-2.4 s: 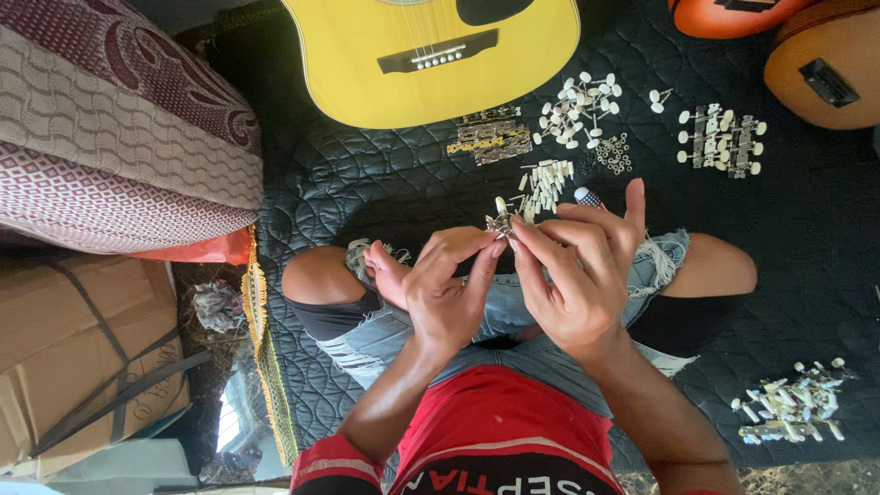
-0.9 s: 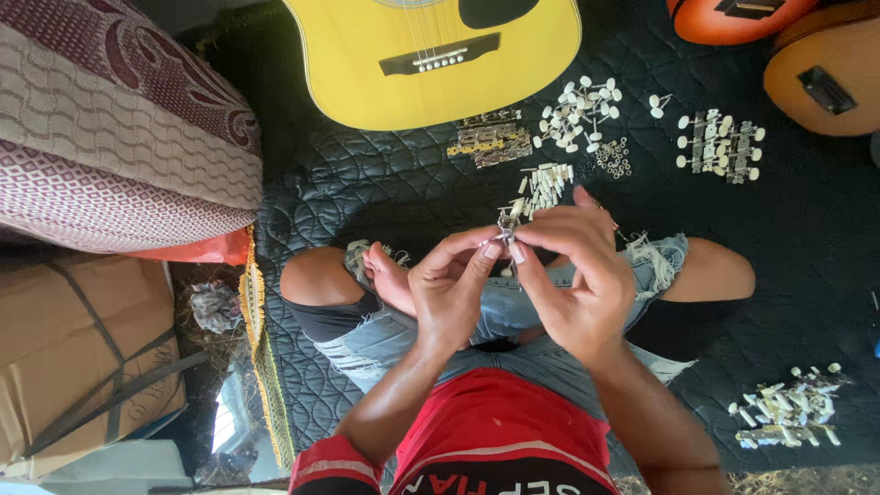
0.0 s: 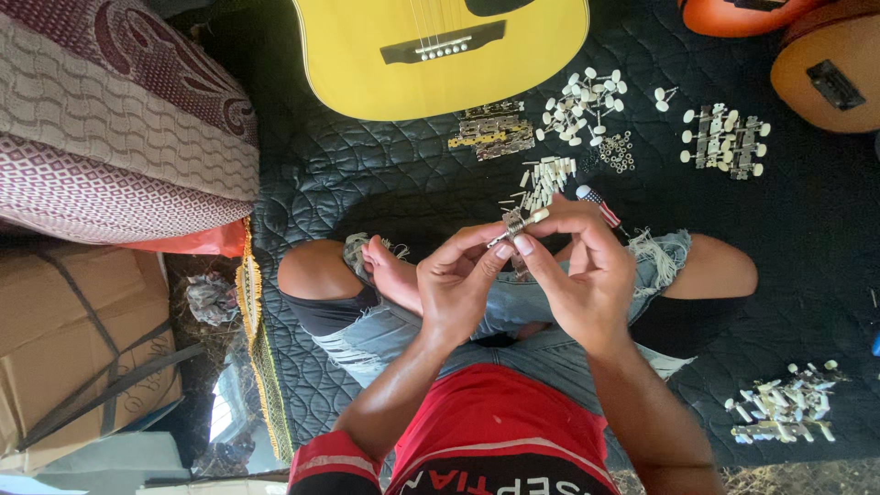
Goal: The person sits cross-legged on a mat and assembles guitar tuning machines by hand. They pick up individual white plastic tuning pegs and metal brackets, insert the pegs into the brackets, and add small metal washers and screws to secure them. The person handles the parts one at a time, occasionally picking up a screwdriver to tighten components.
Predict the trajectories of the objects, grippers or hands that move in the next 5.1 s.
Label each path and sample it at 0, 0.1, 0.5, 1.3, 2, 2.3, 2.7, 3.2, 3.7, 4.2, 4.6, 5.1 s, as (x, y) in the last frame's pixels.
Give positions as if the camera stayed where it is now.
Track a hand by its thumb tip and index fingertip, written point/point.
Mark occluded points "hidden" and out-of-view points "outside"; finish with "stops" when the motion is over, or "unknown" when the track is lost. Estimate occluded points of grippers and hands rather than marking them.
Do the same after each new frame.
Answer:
metal tuning machine bracket with white pegs: (516, 231) (515, 231) (521, 236) (561, 273) (560, 272) (558, 270) (548, 267) (529, 257) (528, 260) (537, 272) stops
left hand: (511, 249)/(501, 225) (513, 250)/(503, 227) (512, 252)/(506, 236) (541, 287)/(544, 277) (538, 283)/(540, 269) (543, 283)/(542, 269) (532, 281)/(537, 271) (529, 271)/(521, 267) (518, 265)/(519, 263) (516, 262)/(519, 259) (520, 261)/(519, 253) (512, 257)/(515, 251)
right hand: (520, 237)/(531, 229) (520, 241)/(531, 230) (523, 247)/(515, 234) (579, 262)/(559, 252) (576, 267)/(562, 258) (574, 267)/(558, 259) (574, 269)/(567, 258) (557, 268)/(546, 258) (539, 269)/(534, 257) (541, 264)/(538, 253) (545, 250)/(541, 246) (539, 258)/(533, 251)

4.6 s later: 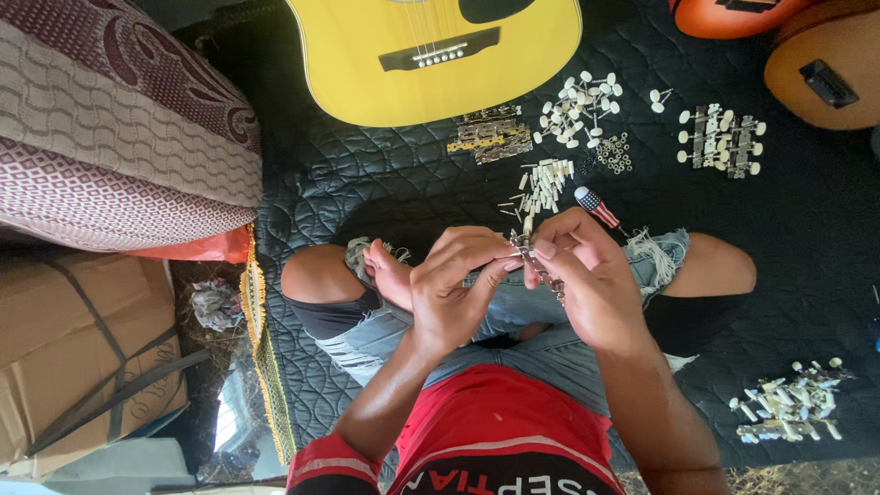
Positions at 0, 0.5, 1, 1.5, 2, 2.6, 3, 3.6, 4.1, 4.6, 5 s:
metal tuning machine bracket with white pegs: (536, 267) (531, 267) (526, 255) (523, 278) (530, 286) (532, 288) (537, 283) (535, 282) (532, 278) (529, 267) (521, 261)
left hand: (516, 258)/(515, 250) (508, 254)/(511, 249) (516, 263)/(511, 251) (512, 276)/(512, 270) (511, 280)/(511, 267) (513, 273)/(516, 265) (514, 270)/(518, 261) (511, 269)/(511, 256) (510, 272)/(516, 252) (507, 265)/(512, 249) (509, 270)/(505, 253)
right hand: (541, 248)/(537, 244) (536, 256)/(529, 249) (536, 259)/(540, 244) (527, 292)/(527, 284) (532, 278)/(529, 287) (537, 275)/(524, 314) (546, 268)/(504, 290) (540, 270)/(529, 304) (536, 264)/(526, 300) (548, 253)/(534, 296) (558, 247)/(531, 235)

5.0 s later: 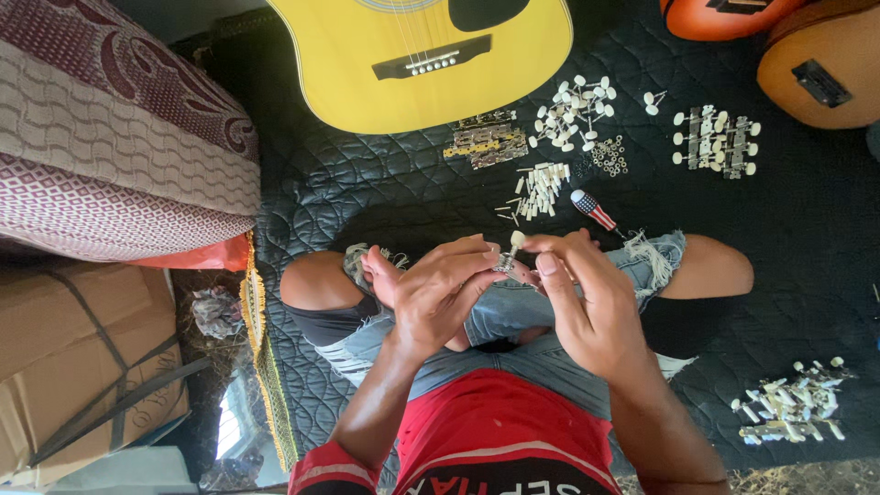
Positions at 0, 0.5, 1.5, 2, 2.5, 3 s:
metal tuning machine bracket with white pegs: (513, 267) (516, 276) (514, 297) (511, 287) (511, 268) (478, 253)
left hand: (501, 276)/(496, 259) (500, 289)/(500, 275) (503, 303)/(497, 291) (502, 295)/(497, 284) (512, 276)/(498, 262) (442, 251)/(419, 247)
right hand: (548, 253)/(522, 241) (534, 295)/(524, 239) (519, 312)/(528, 300) (530, 296)/(522, 287) (527, 274)/(526, 273) (578, 203)/(574, 194)

